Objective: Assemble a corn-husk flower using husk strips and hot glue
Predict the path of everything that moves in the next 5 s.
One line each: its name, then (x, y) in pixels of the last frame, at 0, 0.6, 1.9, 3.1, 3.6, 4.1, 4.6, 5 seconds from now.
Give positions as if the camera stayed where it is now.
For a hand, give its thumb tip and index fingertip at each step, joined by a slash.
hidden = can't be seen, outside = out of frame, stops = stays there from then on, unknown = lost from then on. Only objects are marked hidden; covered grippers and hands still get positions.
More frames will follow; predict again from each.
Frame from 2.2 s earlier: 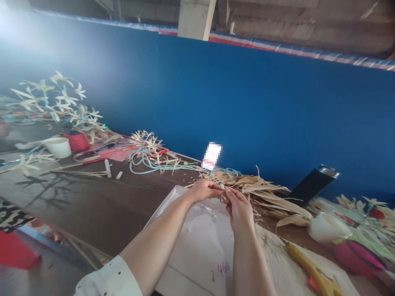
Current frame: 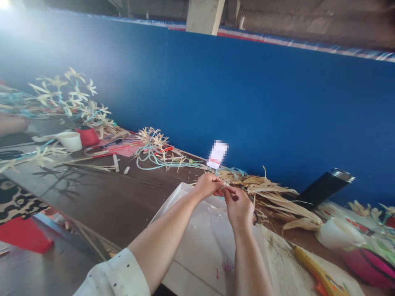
left hand: (227, 182)/(225, 187) (226, 183)/(224, 189) (227, 188)/(227, 189) (228, 190)/(228, 192) (227, 189)/(227, 191) (228, 188)/(229, 190) (229, 189)/(230, 194) (227, 189)/(227, 192)

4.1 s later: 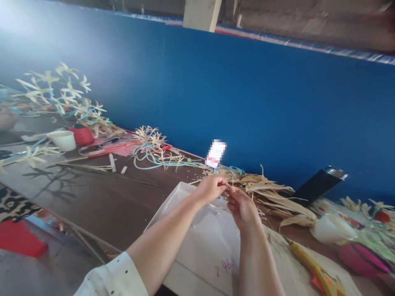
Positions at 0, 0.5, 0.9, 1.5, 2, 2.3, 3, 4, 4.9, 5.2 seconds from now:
right hand: (230, 189)/(230, 189) (231, 187)/(230, 188) (230, 187)/(228, 187) (230, 186)/(231, 186) (231, 188)/(231, 186) (232, 188)/(233, 186) (232, 189)/(232, 185) (231, 185)/(229, 181) (234, 187)/(234, 182) (234, 187)/(234, 181)

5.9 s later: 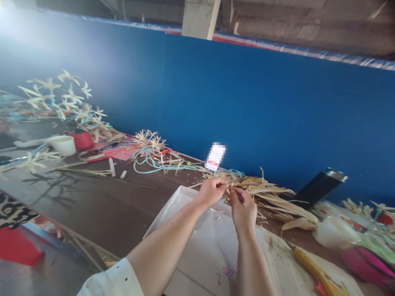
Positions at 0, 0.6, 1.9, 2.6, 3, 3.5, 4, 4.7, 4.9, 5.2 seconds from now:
left hand: (229, 185)/(229, 188) (232, 185)/(234, 187) (230, 183)/(230, 188) (230, 179)/(225, 171) (236, 190)/(238, 184) (232, 188)/(233, 187) (231, 187)/(230, 189) (231, 184)/(233, 186) (232, 184)/(233, 191) (231, 185)/(231, 191)
right hand: (231, 188)/(231, 189) (235, 190)/(233, 190) (239, 188)/(239, 187) (241, 187)/(242, 190) (238, 187)/(238, 189) stops

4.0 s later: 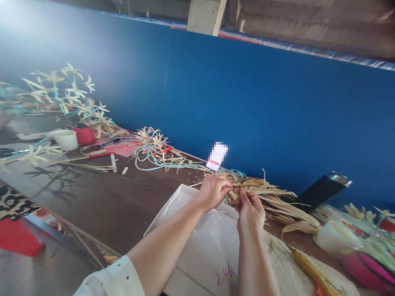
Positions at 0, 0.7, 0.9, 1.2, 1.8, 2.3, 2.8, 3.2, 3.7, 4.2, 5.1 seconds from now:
left hand: (233, 188)/(232, 189) (233, 184)/(235, 186) (234, 184)/(235, 192) (233, 186)/(233, 192) (235, 191)/(233, 198) (234, 192)/(232, 202) (234, 187)/(232, 199) (234, 186)/(234, 195) (235, 197)/(233, 196) (237, 195)/(234, 199) (235, 198)/(235, 201)

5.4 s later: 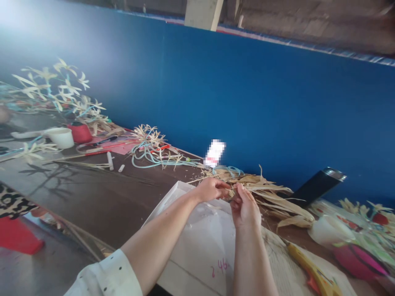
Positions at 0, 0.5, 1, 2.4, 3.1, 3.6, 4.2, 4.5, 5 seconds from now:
small blue stem piece with corn husk: (231, 192) (230, 190) (231, 193) (222, 189) (227, 192) (226, 188) (227, 188) (227, 189) (232, 192)
left hand: (231, 192)/(232, 189) (230, 188)/(229, 189) (229, 191)/(229, 194) (220, 181)/(219, 185) (228, 193)/(228, 196) (235, 196)/(231, 198) (231, 195)/(228, 199) (231, 197)/(228, 202) (238, 193)/(234, 199)
right hand: (239, 185)/(239, 185) (236, 184)/(238, 187) (237, 185)/(239, 189) (228, 187)/(229, 188) (237, 186)/(236, 186) (238, 185)/(238, 184) (239, 184)/(237, 182) (238, 184)/(236, 183) (238, 186)/(238, 186)

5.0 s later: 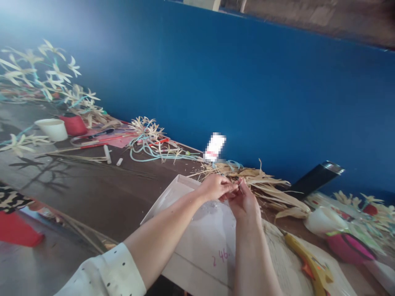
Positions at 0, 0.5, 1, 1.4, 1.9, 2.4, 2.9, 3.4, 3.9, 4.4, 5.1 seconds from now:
small blue stem piece with corn husk: (233, 185) (232, 183) (231, 184) (231, 185) (228, 180) (228, 181) (228, 182) (228, 182) (227, 182) (228, 183) (218, 165)
left hand: (240, 187)/(235, 192) (235, 175)/(233, 185) (239, 189)/(231, 195) (242, 191)/(235, 190) (236, 187)/(230, 191) (232, 192)/(229, 194) (232, 193)/(229, 196) (230, 189)/(226, 191) (230, 190)/(227, 193) (231, 180)/(226, 183) (225, 150)/(224, 153)
right hand: (240, 179)/(240, 179) (236, 178)/(236, 178) (238, 180)/(237, 179) (239, 179)/(235, 179) (243, 178)/(239, 176) (237, 178)/(236, 181) (237, 178)/(236, 181) (241, 179)/(240, 177) (234, 179)/(236, 181) (242, 179)/(245, 182) (255, 183)/(252, 184)

